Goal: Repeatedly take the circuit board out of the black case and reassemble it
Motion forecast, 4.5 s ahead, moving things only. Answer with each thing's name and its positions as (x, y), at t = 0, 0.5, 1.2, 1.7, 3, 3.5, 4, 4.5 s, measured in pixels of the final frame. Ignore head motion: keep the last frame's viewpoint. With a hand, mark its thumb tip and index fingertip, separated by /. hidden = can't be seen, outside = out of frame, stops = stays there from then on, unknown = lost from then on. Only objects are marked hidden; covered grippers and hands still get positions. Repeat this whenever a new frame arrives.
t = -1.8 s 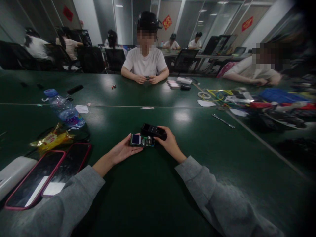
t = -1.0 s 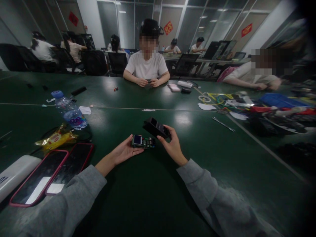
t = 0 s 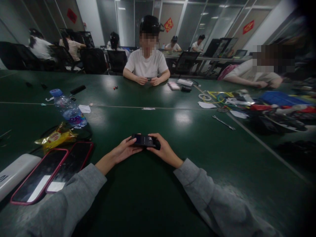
right hand: (149, 149)/(149, 136) (155, 138)/(151, 134) (156, 139)/(153, 132) (156, 139)/(154, 133) (158, 135)/(157, 136) (149, 146)/(151, 132) (148, 147)/(149, 135) (151, 143)/(155, 132)

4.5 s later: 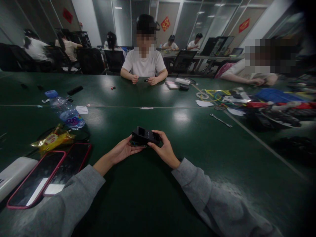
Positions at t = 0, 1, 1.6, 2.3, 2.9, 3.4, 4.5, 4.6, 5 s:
green circuit board with small screen: (140, 144) (140, 137) (142, 138) (144, 140) (143, 143) (140, 144) (141, 141) stops
black plastic case: (147, 137) (153, 128) (158, 128) (155, 132) (154, 129) (151, 130) (143, 140) stops
right hand: (150, 143)/(153, 132) (157, 136)/(160, 128) (159, 133)/(164, 127) (156, 137)/(159, 128) (156, 136)/(160, 124) (153, 138)/(157, 125) (151, 141)/(148, 134) (153, 138)/(149, 134) (153, 138)/(150, 134)

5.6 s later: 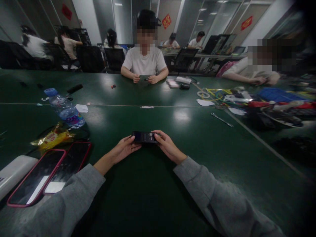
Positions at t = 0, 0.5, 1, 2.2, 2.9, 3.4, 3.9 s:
green circuit board with small screen: (145, 138) (144, 136) (144, 137) (144, 139) (134, 140) (135, 140) (142, 140)
black plastic case: (145, 137) (144, 136) (144, 137) (146, 139) (147, 139) (149, 137) (160, 127)
left hand: (135, 137)/(139, 135) (134, 135)/(139, 134) (134, 136)/(139, 135) (137, 140)/(138, 133) (142, 147)/(139, 135) (142, 146)/(139, 135) (138, 146)/(135, 139)
right hand: (155, 135)/(153, 133) (156, 134)/(153, 132) (156, 135)/(152, 133) (148, 146)/(148, 133) (150, 146)/(151, 134) (153, 145)/(155, 132) (162, 135)/(162, 127)

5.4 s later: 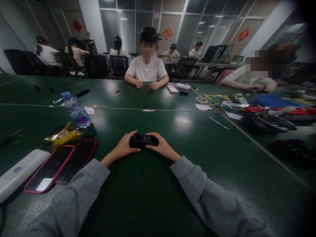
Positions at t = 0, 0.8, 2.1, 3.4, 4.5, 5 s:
left hand: (140, 149)/(137, 131) (141, 148)/(140, 135) (139, 145)/(139, 135) (136, 137)/(137, 131) stops
right hand: (148, 147)/(147, 135) (148, 149)/(146, 137) (153, 140)/(150, 133) (156, 135)/(153, 132) (156, 135)/(154, 132) (153, 139)/(152, 131)

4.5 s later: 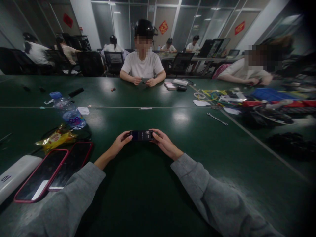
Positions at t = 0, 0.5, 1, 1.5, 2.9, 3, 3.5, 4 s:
green circuit board with small screen: (141, 136) (140, 135) (142, 138) (139, 139) (137, 135) (136, 136) (135, 139) (138, 136)
black plastic case: (142, 136) (141, 135) (143, 138) (144, 136) (150, 130) (148, 131) (140, 136) (138, 136)
left hand: (132, 135)/(133, 132) (132, 135)/(134, 132) (132, 135)/(134, 131) (136, 143)/(134, 132) (128, 128)/(138, 129) (129, 129)/(139, 130) (125, 128)/(137, 132) (135, 132)/(139, 130)
right hand: (153, 134)/(151, 131) (151, 138)/(149, 130) (145, 146)/(146, 135) (147, 143)/(148, 132) (150, 136)/(155, 131) (148, 137)/(155, 131) (140, 144)/(144, 129) (141, 142)/(142, 130)

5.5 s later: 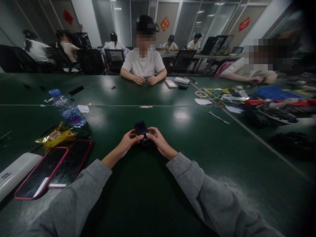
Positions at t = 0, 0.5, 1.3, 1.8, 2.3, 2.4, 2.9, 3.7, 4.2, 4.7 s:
green circuit board with small screen: (142, 133) (141, 135) (141, 137) (142, 135) (141, 141) (141, 141) (141, 140) (142, 140) (141, 140) (141, 144)
black plastic case: (142, 132) (141, 134) (142, 136) (152, 126) (154, 127) (153, 129) (152, 130) (153, 130) (152, 128) (144, 136)
left hand: (143, 136)/(140, 130) (140, 134)/(140, 130) (137, 129)/(138, 129) (138, 137)/(138, 131) (138, 147)/(137, 137) (138, 147)/(137, 137) (135, 149)/(132, 134) (135, 148)/(131, 134) (134, 147)/(133, 136) (133, 147)/(132, 137)
right hand: (148, 134)/(149, 129) (147, 135)/(146, 130) (142, 144)/(144, 130) (154, 129)/(156, 124) (154, 131)/(157, 124) (152, 133)/(155, 124) (161, 130)/(162, 124) (157, 137)/(159, 127) (159, 136)/(160, 125) (153, 143)/(152, 130)

